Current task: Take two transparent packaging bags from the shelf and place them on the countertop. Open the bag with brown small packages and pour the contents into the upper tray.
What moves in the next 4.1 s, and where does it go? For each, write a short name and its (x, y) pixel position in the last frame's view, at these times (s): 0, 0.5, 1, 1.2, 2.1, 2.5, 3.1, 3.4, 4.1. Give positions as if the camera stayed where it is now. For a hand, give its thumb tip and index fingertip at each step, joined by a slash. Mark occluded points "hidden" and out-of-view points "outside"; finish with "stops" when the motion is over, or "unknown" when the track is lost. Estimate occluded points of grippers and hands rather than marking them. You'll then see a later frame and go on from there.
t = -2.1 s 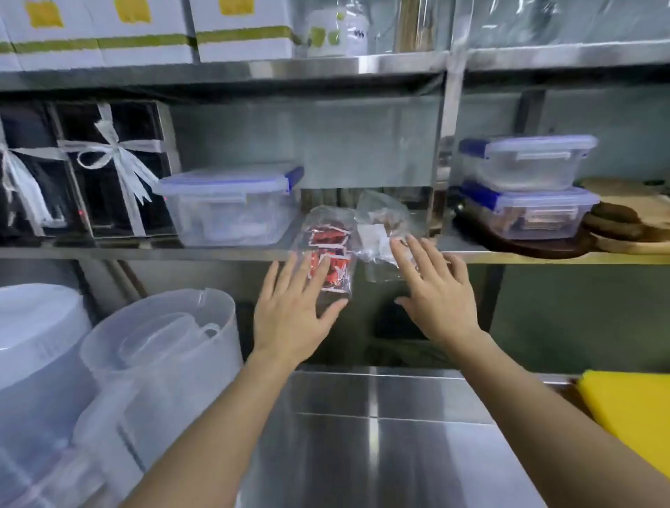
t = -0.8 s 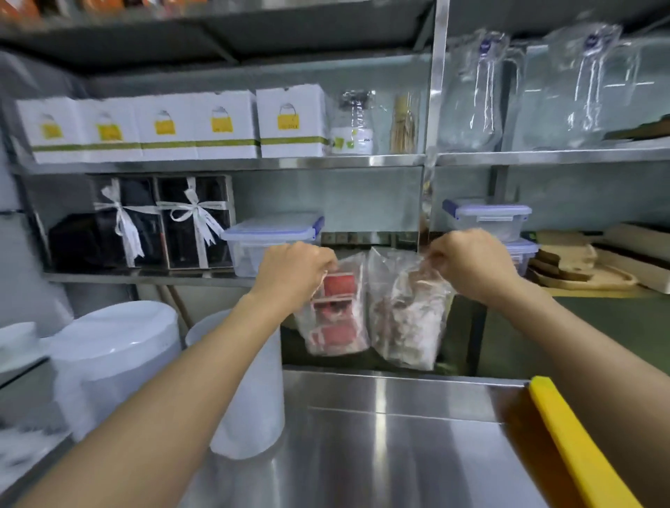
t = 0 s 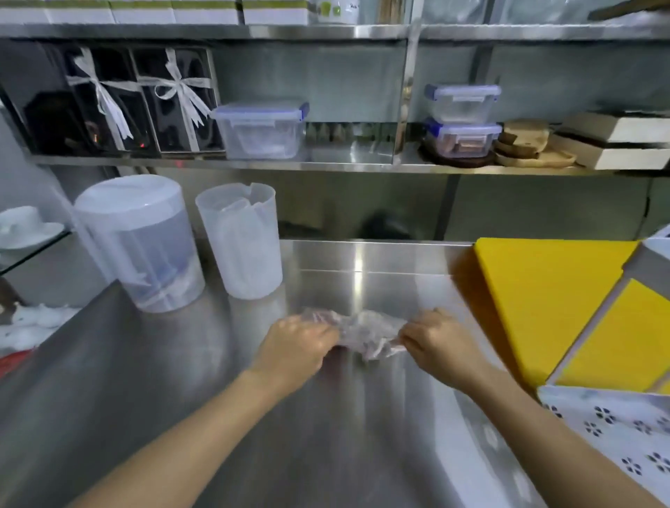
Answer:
clear plastic bag for brown packets: (374, 333) (394, 395) (390, 388) (393, 387) (407, 411) (408, 402) stops
clear plastic bag of red packets: (325, 327) (328, 411) (338, 390) stops
bunch of small brown and white packets: (372, 335) (390, 377) (386, 367) (390, 369) (404, 397) (412, 380) (465, 395) (471, 398) (475, 400)
left hand: (317, 343)/(326, 346) outside (380, 396)/(371, 396) (385, 403)/(387, 397) (375, 397)/(368, 393) (381, 408)/(385, 390) (344, 388)/(341, 396) (339, 390)/(340, 393) (349, 392)/(347, 406)
right hand: (405, 336)/(413, 349) (406, 470)/(410, 470) (373, 412)/(399, 377) (375, 416)/(396, 383) (441, 445)/(436, 399) (389, 414)/(421, 372) (460, 399)/(463, 403) (476, 397)/(487, 358) (391, 477)/(400, 440)

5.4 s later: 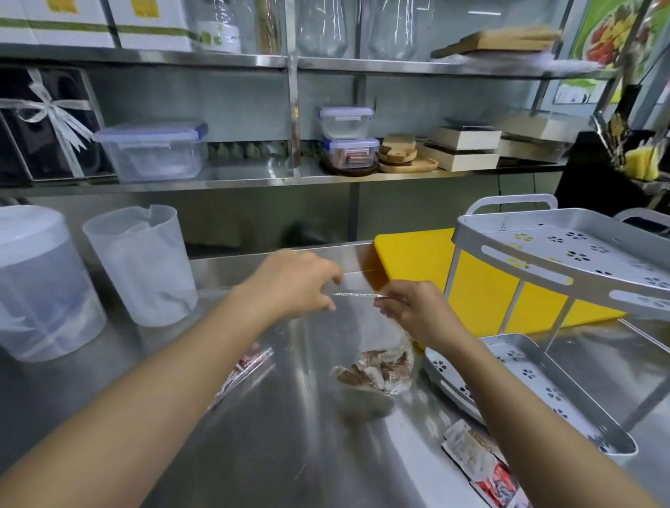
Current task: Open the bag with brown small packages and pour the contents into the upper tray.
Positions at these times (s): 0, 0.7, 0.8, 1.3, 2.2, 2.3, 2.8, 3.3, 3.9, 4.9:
clear plastic bag for brown packets: (368, 348) (343, 319) (345, 306) (365, 332) (483, 89) (529, 90) (641, 179) (645, 149) (648, 184) (593, 209)
bunch of small brown and white packets: (377, 371) (345, 346) (349, 337) (369, 360) (467, 152) (507, 153) (610, 225) (629, 193) outside (643, 222)
left hand: (338, 298)/(340, 278) (301, 272)/(297, 275) (298, 259)/(299, 264) (313, 268)/(337, 264) outside outside outside outside (627, 58)/(617, 62) (517, 157)/(523, 153)
right hand: (375, 300)/(377, 306) (411, 269)/(398, 271) (411, 260)/(400, 263) (391, 283)/(378, 283) outside outside outside (666, 223)/(662, 216) outside outside

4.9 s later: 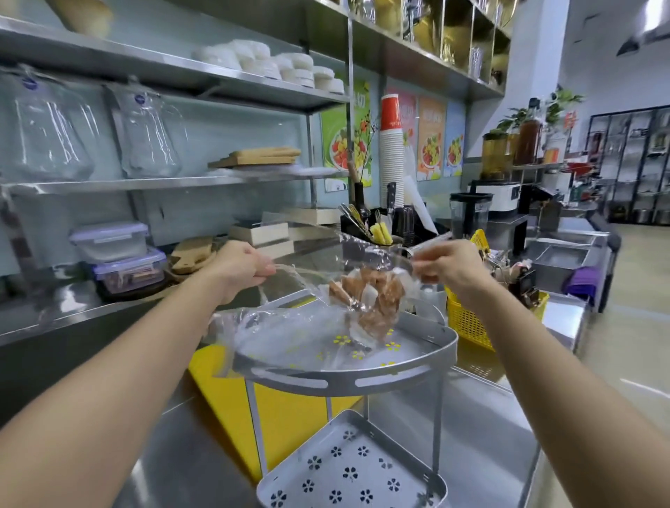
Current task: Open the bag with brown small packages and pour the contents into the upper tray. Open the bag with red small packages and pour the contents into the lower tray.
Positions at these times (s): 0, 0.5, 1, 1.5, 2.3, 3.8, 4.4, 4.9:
clear plastic bag for brown packets: (335, 299) (339, 284) (337, 299) (338, 252) (344, 258) (309, 199) outside hidden
bunch of small brown and white packets: (371, 299) (382, 270) (379, 289) (380, 237) (356, 327) (352, 333) (352, 333) hidden
left hand: (268, 265)/(268, 264) (270, 245)/(270, 247) (278, 270)/(277, 266) (271, 211)/(272, 209) (271, 207)/(274, 207) (231, 205)/(230, 202) outside unknown
right hand: (413, 267)/(411, 261) (431, 210)/(421, 209) (398, 242)/(400, 241) (410, 188)/(407, 190) (396, 171)/(400, 179) (390, 187)/(388, 189) (133, 324)/(134, 331) outside

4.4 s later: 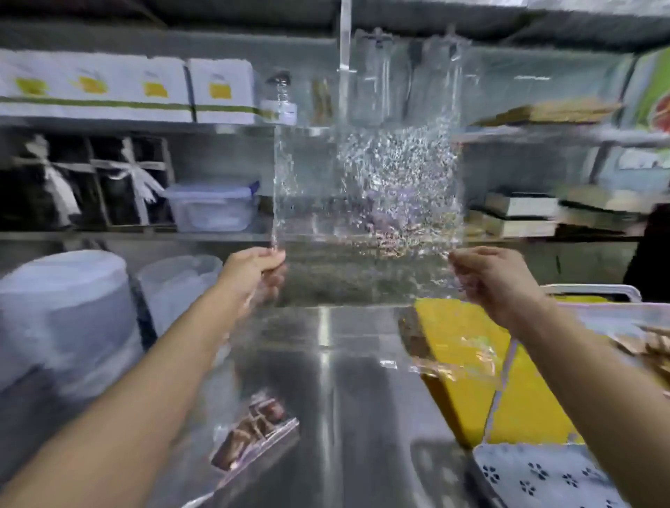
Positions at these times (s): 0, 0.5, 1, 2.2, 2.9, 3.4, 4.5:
clear plastic bag for brown packets: (366, 236) (122, 441) outside outside stops
clear plastic bag of red packets: (243, 445) (243, 445) (243, 445) (350, 466) (359, 459) (355, 471) (351, 477)
left hand: (285, 257)/(279, 259) (21, 498)/(8, 501) outside (326, 458)/(320, 433) (346, 463)/(351, 445) (325, 494)/(306, 452) (290, 485)/(293, 474)
right hand: (448, 256)/(455, 262) (225, 436)/(221, 448) (231, 454)/(233, 483) (372, 473)/(371, 482) (368, 468)/(362, 460) (388, 460)/(396, 442) (387, 466)/(385, 471)

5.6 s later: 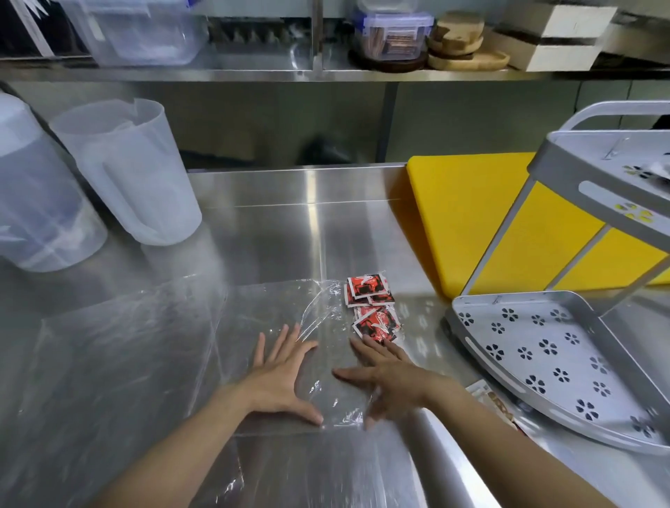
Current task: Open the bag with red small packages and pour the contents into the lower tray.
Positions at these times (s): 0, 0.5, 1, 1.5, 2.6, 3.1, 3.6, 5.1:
clear plastic bag of red packets: (325, 340) (344, 328) (355, 283) (353, 261) (454, 305) (574, 304) (534, 359) (515, 359)
left hand: (325, 424)/(318, 339) (296, 344)/(307, 339) (323, 213)/(325, 218) (257, 178)/(274, 177) (493, 218)/(463, 207) (584, 253)/(557, 259) (502, 326)/(518, 328) (497, 375)/(501, 363)
right hand: (364, 418)/(333, 362) (357, 317)/(373, 335) (393, 281)/(386, 251) (413, 230)/(414, 224) (479, 284)/(475, 290) (603, 315)/(603, 332) (550, 428)/(546, 419) (567, 398)/(566, 407)

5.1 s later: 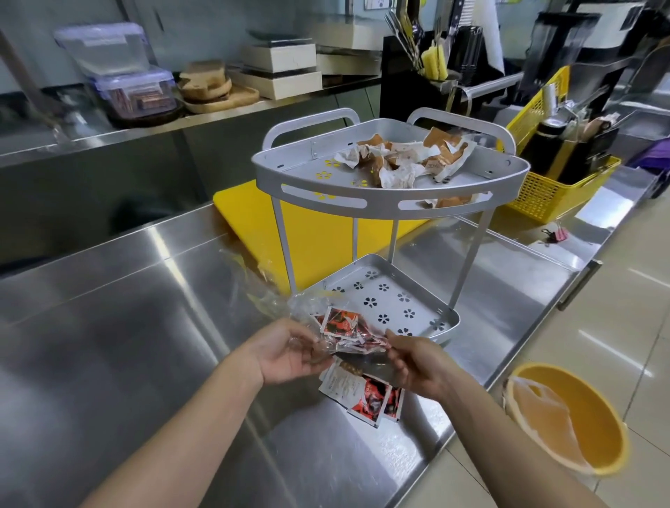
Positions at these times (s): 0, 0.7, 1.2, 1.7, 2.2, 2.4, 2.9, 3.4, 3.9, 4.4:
clear plastic bag of red packets: (337, 327) (396, 312) (383, 285) (388, 280) (392, 278) (383, 285) (373, 308) (375, 308) (381, 307) (392, 270)
left hand: (318, 350)/(318, 338) (358, 305)/(356, 303) (310, 264)/(314, 259) (313, 254)/(310, 247) (321, 247)/(332, 239) (322, 245)/(330, 242) (294, 270)/(273, 280) (291, 253)/(297, 256) (324, 307)/(319, 291) (306, 241)/(310, 230)
right hand: (382, 335)/(382, 342) (458, 324)/(467, 339) (444, 265)/(450, 281) (449, 247)/(455, 262) (455, 239)/(460, 255) (463, 244)/(459, 257) (440, 289)/(427, 338) (428, 325)/(424, 328) (438, 302)/(430, 305) (455, 237)/(449, 239)

